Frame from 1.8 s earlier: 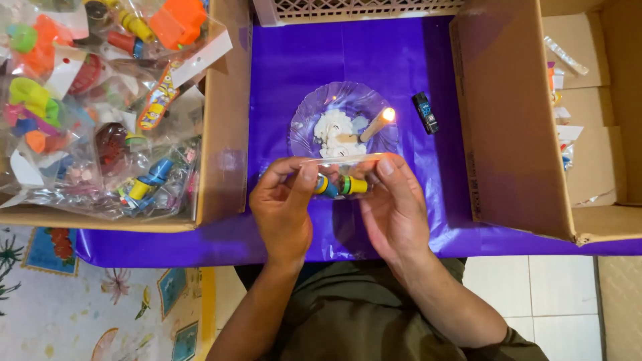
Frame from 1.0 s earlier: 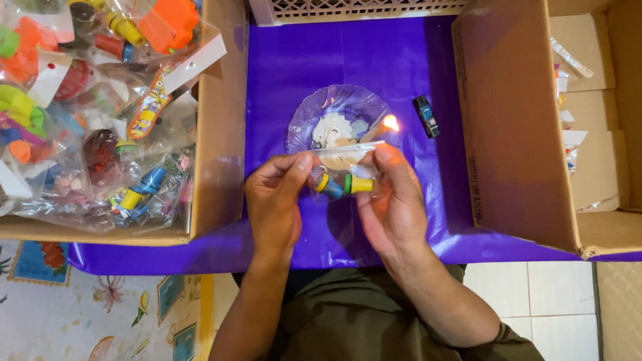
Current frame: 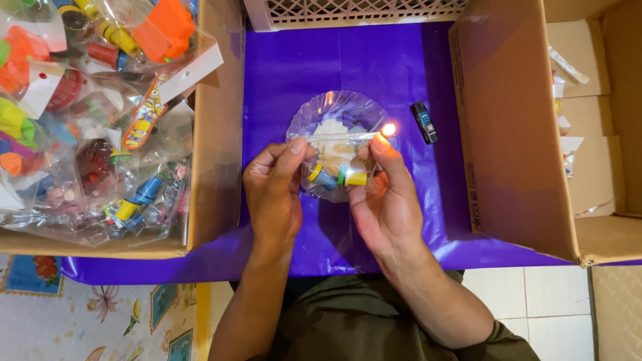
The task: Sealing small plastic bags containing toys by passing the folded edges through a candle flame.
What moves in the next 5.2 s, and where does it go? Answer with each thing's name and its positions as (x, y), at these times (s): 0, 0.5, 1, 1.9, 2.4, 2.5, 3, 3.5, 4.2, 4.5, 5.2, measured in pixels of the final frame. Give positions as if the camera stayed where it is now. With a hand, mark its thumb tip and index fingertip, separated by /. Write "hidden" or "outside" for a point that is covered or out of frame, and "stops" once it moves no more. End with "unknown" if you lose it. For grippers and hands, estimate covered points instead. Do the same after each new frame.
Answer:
clear plastic bag with blue and yellow toys: (338, 165) (341, 165) (347, 167) (348, 167) (355, 166) (357, 166) (365, 165) (378, 165) (385, 202) (382, 210) (378, 215)
left hand: (304, 142)/(306, 149) (305, 142)/(307, 149) (312, 141)/(316, 148) (310, 142)/(314, 150) (321, 140)/(322, 148) (323, 140)/(324, 148) (333, 139)/(334, 145) (346, 137)/(345, 144) (361, 181)/(354, 184) (370, 198)/(360, 192) (358, 200)/(350, 198)
right hand: (376, 141)/(370, 146) (381, 141)/(372, 145) (386, 141)/(377, 145) (385, 142)/(380, 145) (395, 141)/(388, 143) (397, 142)/(390, 143) (405, 142)/(398, 143) (421, 142)/(413, 145) (430, 212)/(424, 168) (420, 201)/(415, 193) (389, 236)/(413, 161)

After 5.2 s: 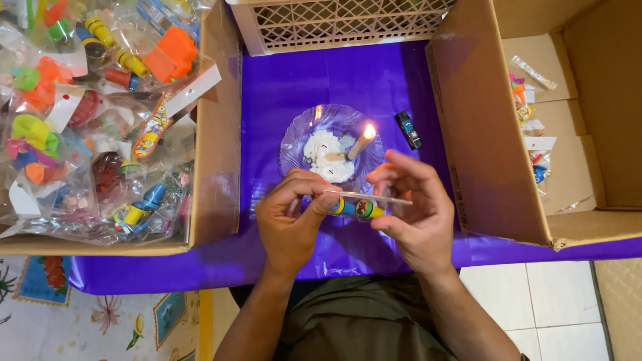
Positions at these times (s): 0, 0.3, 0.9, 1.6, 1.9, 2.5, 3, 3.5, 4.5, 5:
clear plastic bag with blue and yellow toys: (359, 206) (353, 200) (350, 177) (343, 167) (347, 165) (359, 163) (365, 164) (370, 166) (386, 172) (393, 189)
left hand: (340, 192)/(334, 192) (328, 181)/(328, 187) (323, 152)/(324, 159) (312, 143)/(315, 150) (315, 141)/(318, 148) (327, 138)/(330, 142) (335, 139)/(338, 144) (342, 139)/(345, 144) (364, 144)/(362, 146) (377, 170)/(372, 175)
right hand: (370, 224)/(389, 158) (381, 195)/(385, 180) (387, 160)/(384, 169) (378, 148)/(376, 158) (381, 144)/(377, 155) (394, 143)/(388, 150) (401, 145)/(395, 151) (408, 150)/(402, 156) (427, 161)/(421, 168) (439, 182)/(430, 179)

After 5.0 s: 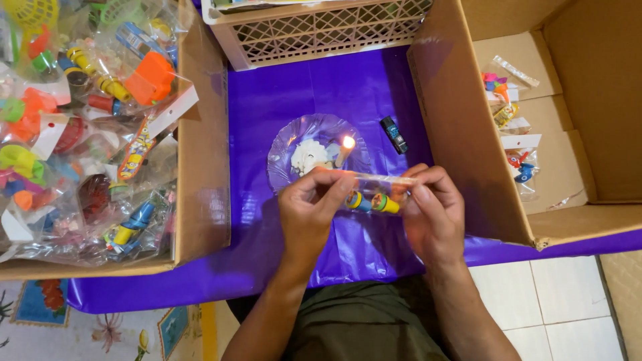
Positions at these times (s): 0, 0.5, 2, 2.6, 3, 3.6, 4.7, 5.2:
clear plastic bag with blue and yellow toys: (375, 196) (355, 217) (352, 213) (335, 217) (342, 235) (338, 209) (340, 174) (339, 170)
left hand: (357, 179)/(353, 183) (342, 207)/(336, 210) (353, 222)/(344, 226) (325, 220)/(291, 179) (339, 226)/(337, 216) (330, 198)/(331, 186) (336, 155)/(333, 155) (338, 146)/(335, 150)
right hand: (420, 187)/(412, 184) (366, 216)/(366, 197) (353, 268)/(361, 224) (375, 216)/(375, 214) (373, 225)/(375, 222) (367, 189)/(364, 187) (369, 153)/(364, 155) (374, 146)/(370, 157)

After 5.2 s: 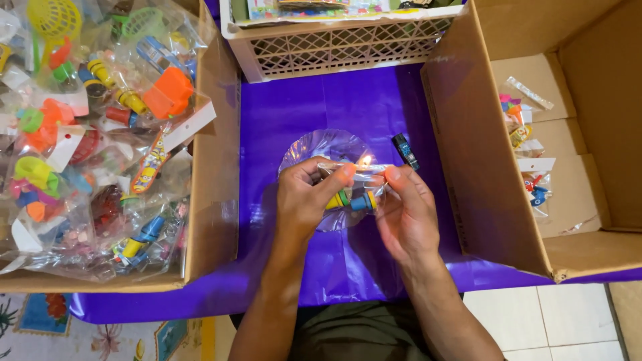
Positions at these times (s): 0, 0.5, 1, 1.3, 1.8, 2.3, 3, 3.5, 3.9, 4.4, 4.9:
clear plastic bag with blue and yellow toys: (354, 191) (350, 190) (340, 193) (333, 197) (342, 223) (359, 267) (342, 261) (329, 252) (335, 244) (333, 203) (331, 203)
left hand: (354, 168)/(351, 171) (350, 165)/(348, 172) (338, 167)/(336, 174) (330, 174)/(329, 178) (343, 210)/(340, 205) (353, 258)/(352, 258) (329, 246)/(330, 248) (316, 236)/(317, 235) (322, 231)/(326, 229) (327, 182)/(328, 184) (324, 180)/(325, 186)
right hand: (389, 168)/(385, 178) (385, 169)/(383, 178) (374, 169)/(371, 178) (368, 173)/(363, 183) (367, 220)/(371, 191) (380, 265)/(380, 232) (368, 255)/(364, 248) (374, 232)/(363, 229) (399, 210)/(384, 201) (368, 188)/(358, 184) (362, 180)/(356, 185)

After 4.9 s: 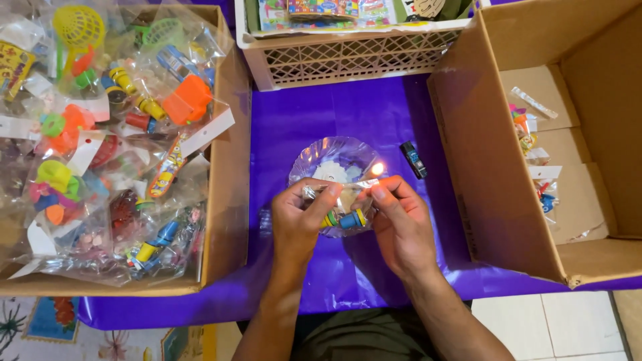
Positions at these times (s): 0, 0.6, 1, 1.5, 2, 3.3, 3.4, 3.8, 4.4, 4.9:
clear plastic bag with blue and yellow toys: (344, 209) (340, 204) (340, 201) (349, 199) (358, 200) (369, 242) (369, 244) (371, 243) (369, 248) (366, 243)
left hand: (338, 185)/(338, 191) (335, 180)/(334, 185) (331, 177)/(332, 183) (339, 174)/(338, 180) (350, 174)/(349, 182) (373, 230)/(371, 223) (375, 230)/(371, 224) (364, 222)/(364, 220) (363, 231)/(369, 228) (358, 230)/(362, 222)
right hand: (375, 185)/(369, 191) (371, 184)/(364, 190) (372, 183)/(363, 188) (379, 183)/(368, 182) (391, 186)/(379, 185) (394, 222)/(385, 216) (395, 220)/(386, 213) (396, 225)/(387, 206) (384, 239)/(380, 224) (378, 236)/(376, 228)

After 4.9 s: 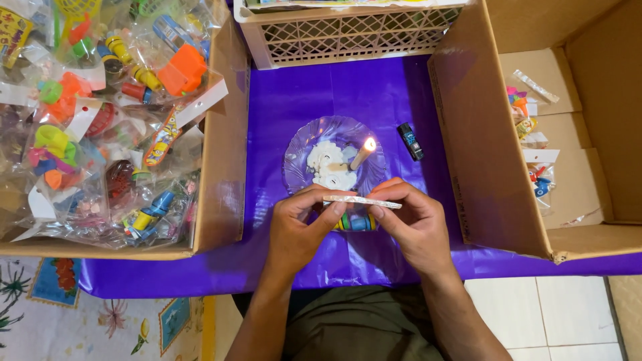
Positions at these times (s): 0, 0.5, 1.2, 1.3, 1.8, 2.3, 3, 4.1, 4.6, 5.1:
clear plastic bag with blue and yellow toys: (357, 215) (356, 218) (360, 223) (360, 224) (343, 209) (337, 183) (338, 179) (368, 175) (342, 178) (352, 174)
left hand: (348, 200)/(353, 194) (350, 208)/(354, 192) (346, 206)/(349, 209) (346, 206)/(347, 211) (328, 189)/(326, 201) (321, 158)/(325, 167) (324, 154)/(325, 166) (342, 153)/(345, 146) (307, 158)/(313, 159) (321, 153)/(326, 155)
right hand: (369, 209)/(367, 201) (368, 205)/(364, 195) (385, 211)/(387, 220) (386, 212)/(389, 222) (373, 190)/(369, 192) (366, 156)/(367, 163) (368, 156)/(366, 162) (404, 155)/(400, 158) (380, 158)/(374, 160) (393, 152)/(386, 155)

